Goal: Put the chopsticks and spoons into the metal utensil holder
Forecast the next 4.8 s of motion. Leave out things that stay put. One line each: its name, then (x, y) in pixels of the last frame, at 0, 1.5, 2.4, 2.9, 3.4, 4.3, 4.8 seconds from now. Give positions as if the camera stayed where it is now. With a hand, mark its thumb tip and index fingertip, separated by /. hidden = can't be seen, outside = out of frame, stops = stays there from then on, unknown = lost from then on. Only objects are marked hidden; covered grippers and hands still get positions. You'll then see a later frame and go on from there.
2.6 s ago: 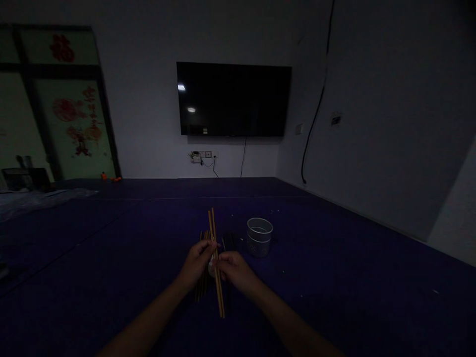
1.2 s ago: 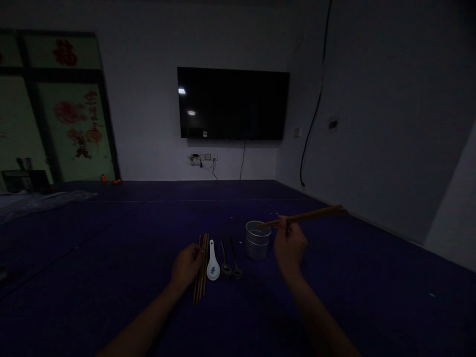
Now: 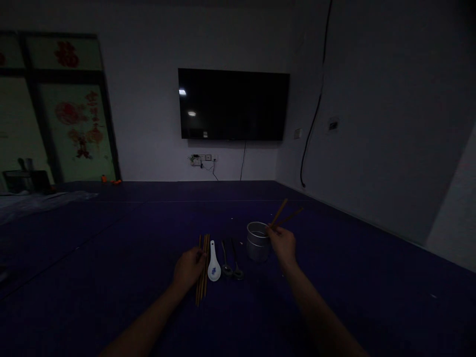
left hand: (205, 255)/(205, 258) (202, 257)/(201, 254) (199, 259)/(199, 256) (200, 257)/(193, 263) stops
right hand: (267, 226)/(265, 230) (217, 269)/(216, 266) (218, 270)/(216, 268) (217, 271)/(215, 270) (216, 275)/(214, 273) stops

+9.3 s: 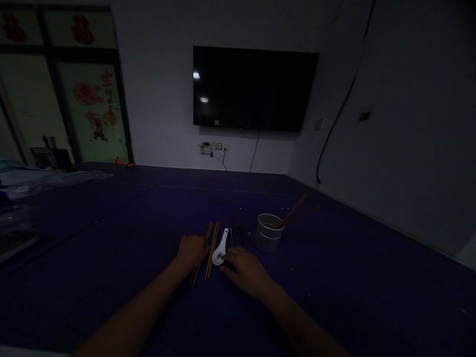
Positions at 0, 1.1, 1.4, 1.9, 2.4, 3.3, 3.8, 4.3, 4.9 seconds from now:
pair of wooden chopsticks: (202, 254) (202, 254) (200, 255) (198, 256) (197, 256) (220, 261) (226, 264) (310, 215) (293, 217)
left hand: (207, 244)/(203, 248) (209, 244)/(202, 248) (207, 243)/(202, 248) (204, 245)/(199, 248) (203, 246)/(200, 247) (231, 246)/(225, 257) (235, 249)/(236, 261) (207, 227)/(207, 240) (211, 237)/(210, 247)
right hand: (222, 269)/(219, 263) (222, 267)/(218, 260) (222, 268)/(218, 261) (222, 268)/(218, 261) (221, 267)/(218, 261) (236, 234)/(234, 254) (234, 236)/(233, 250) (309, 213)/(300, 212) (289, 214)/(285, 223)

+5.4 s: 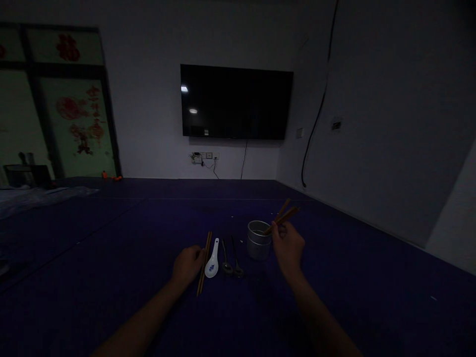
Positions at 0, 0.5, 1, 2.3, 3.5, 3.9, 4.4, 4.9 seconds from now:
pair of wooden chopsticks: (205, 264) (205, 264) (205, 264) (199, 263) (198, 261) (197, 262) (197, 262) (200, 252)
left hand: (204, 250)/(202, 261) (204, 251)/(202, 262) (207, 253)/(203, 263) (202, 260)/(201, 262) (202, 255)/(197, 260) (201, 256)/(198, 260) (200, 259)/(198, 262) (204, 241)/(204, 253)
right hand: (273, 222)/(274, 227) (274, 222)/(295, 217) (255, 234)/(257, 225) (226, 267)/(224, 261) (224, 269)/(222, 267) (223, 268)/(223, 268) (224, 268)/(222, 264) (226, 256)/(223, 253)

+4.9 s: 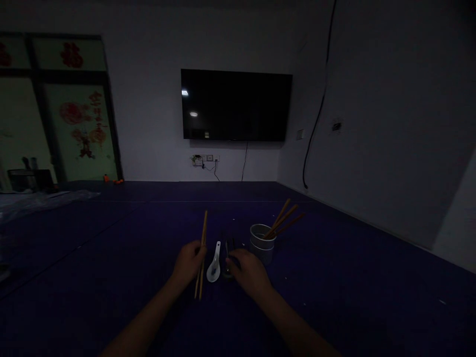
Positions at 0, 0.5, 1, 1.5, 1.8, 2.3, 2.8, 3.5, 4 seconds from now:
pair of wooden chopsticks: (202, 256) (223, 274) (231, 259) (304, 229) (299, 223) (293, 222) (287, 222) (281, 222) (281, 221)
left hand: (205, 244)/(205, 256) (230, 258)/(232, 275) (223, 250)/(226, 269) (203, 244)/(200, 261) (205, 247)/(202, 264) (206, 248)/(203, 264) (207, 249)/(204, 265) (209, 252)/(205, 269) (210, 252)/(205, 270)
right hand: (228, 259)/(225, 256) (227, 247)/(229, 266) (234, 242)/(230, 253) (289, 228)/(283, 227) (288, 223)/(284, 228) (285, 221)/(282, 228) (279, 225)/(278, 233) (272, 230)/(274, 237) (268, 232)/(270, 236)

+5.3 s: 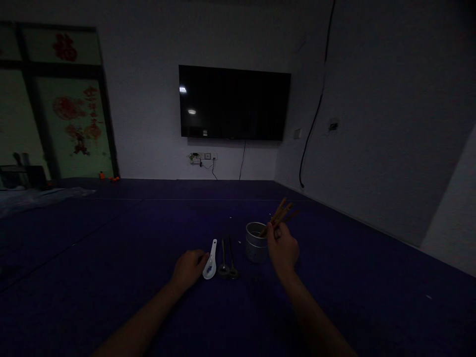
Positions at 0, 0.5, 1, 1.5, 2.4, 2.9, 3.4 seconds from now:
right hand: (270, 225)/(271, 228) (272, 224)/(288, 215) (271, 226)/(288, 213) (275, 224)/(297, 215) (275, 226)/(277, 225) (270, 227)/(267, 240) (268, 226)/(267, 239)

